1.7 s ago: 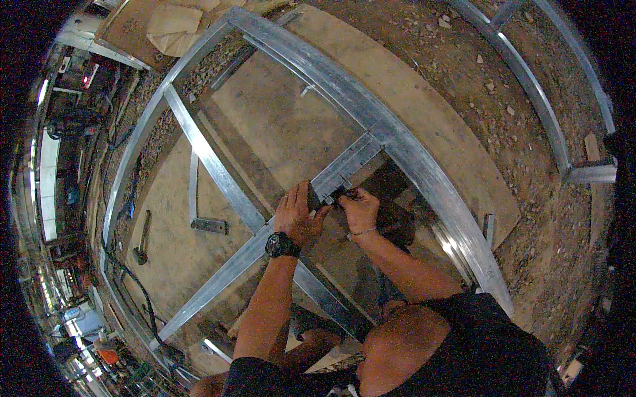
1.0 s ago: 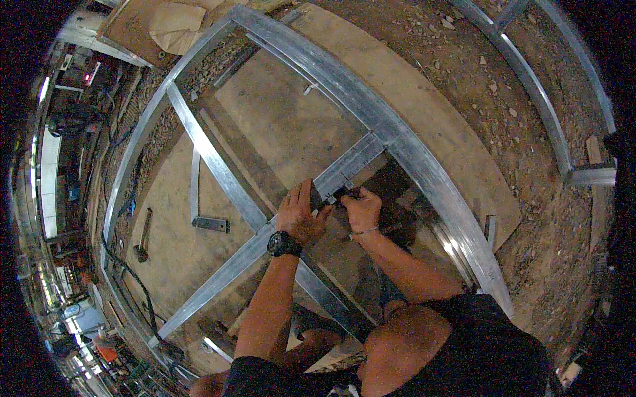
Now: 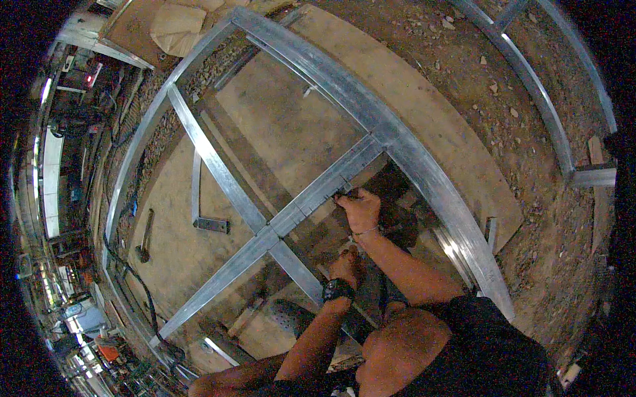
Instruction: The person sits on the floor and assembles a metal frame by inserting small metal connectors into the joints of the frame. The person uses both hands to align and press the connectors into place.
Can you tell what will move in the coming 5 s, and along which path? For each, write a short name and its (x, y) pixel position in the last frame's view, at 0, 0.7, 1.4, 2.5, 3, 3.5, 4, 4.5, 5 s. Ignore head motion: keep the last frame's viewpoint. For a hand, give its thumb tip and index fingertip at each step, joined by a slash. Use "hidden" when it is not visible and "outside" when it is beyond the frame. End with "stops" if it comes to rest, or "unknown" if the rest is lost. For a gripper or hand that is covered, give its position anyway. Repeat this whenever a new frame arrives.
small metal connector: hidden hidden hidden (378, 238) (366, 177) (364, 173) (354, 177) stops
left hand: (361, 264)/(353, 255) (335, 200)/(307, 165) (354, 194)/(331, 160) (347, 197)/(324, 163) (342, 195)/(321, 162) stops
right hand: (340, 197)/(345, 198) (337, 204)/(341, 197) (353, 200)/(352, 194) (363, 261)/(361, 257) (362, 187)/(365, 184) (351, 184)/(354, 180) stops

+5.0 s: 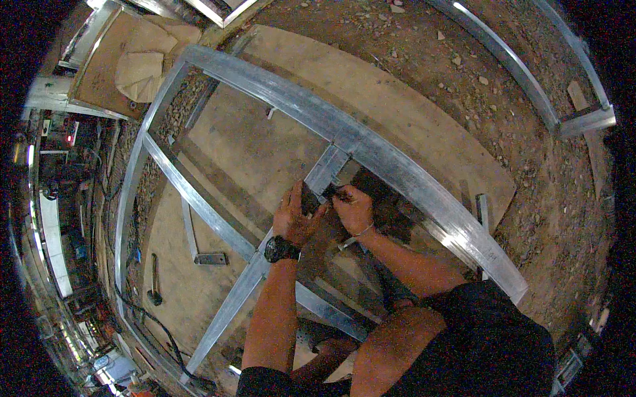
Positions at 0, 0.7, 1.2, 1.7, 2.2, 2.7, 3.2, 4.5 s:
small metal connector: (322, 198) (322, 200) (322, 200) (313, 197) (344, 248) hidden hidden hidden
left hand: (325, 207)/(298, 180) (325, 209)/(298, 181) (325, 207)/(298, 181) (323, 212)/(311, 197) (350, 262)/(346, 262) (330, 213)/(305, 202) (337, 192)/(310, 162) (341, 191)/(311, 164)

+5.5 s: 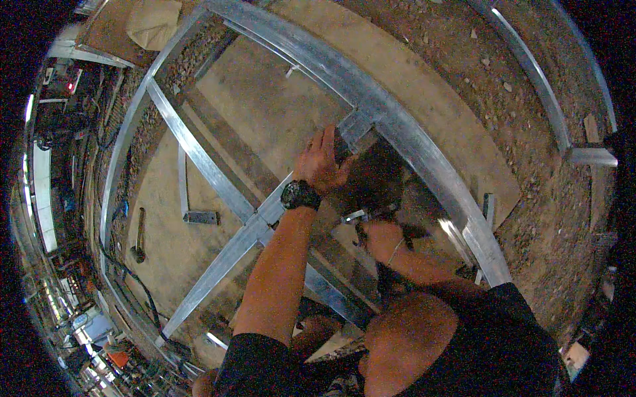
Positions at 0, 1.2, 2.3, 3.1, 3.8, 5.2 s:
small dark metal connector: (360, 233) (366, 141) (363, 144) (357, 144) stops
right hand: (364, 235)/(368, 230) (359, 153)/(361, 146) (356, 151)/(359, 148) (354, 150)/(356, 148) (349, 149)/(352, 149) (365, 142)/(367, 140)

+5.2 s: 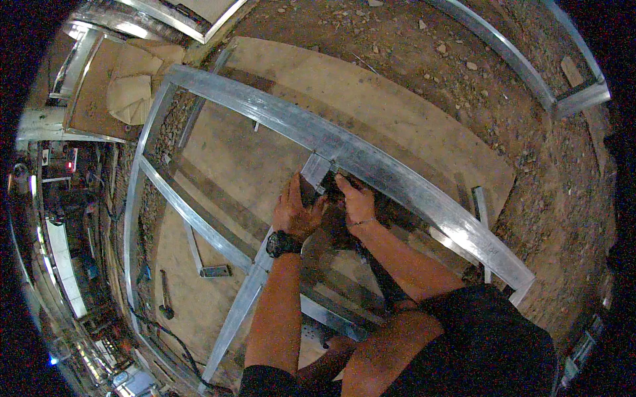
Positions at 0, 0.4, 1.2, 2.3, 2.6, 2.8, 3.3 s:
right hand: (336, 177)/(341, 173) (337, 177)/(341, 175) (339, 174)/(341, 176) (337, 175)/(331, 180) (334, 173)/(327, 180) (335, 175)/(327, 183) (336, 178)/(331, 184)

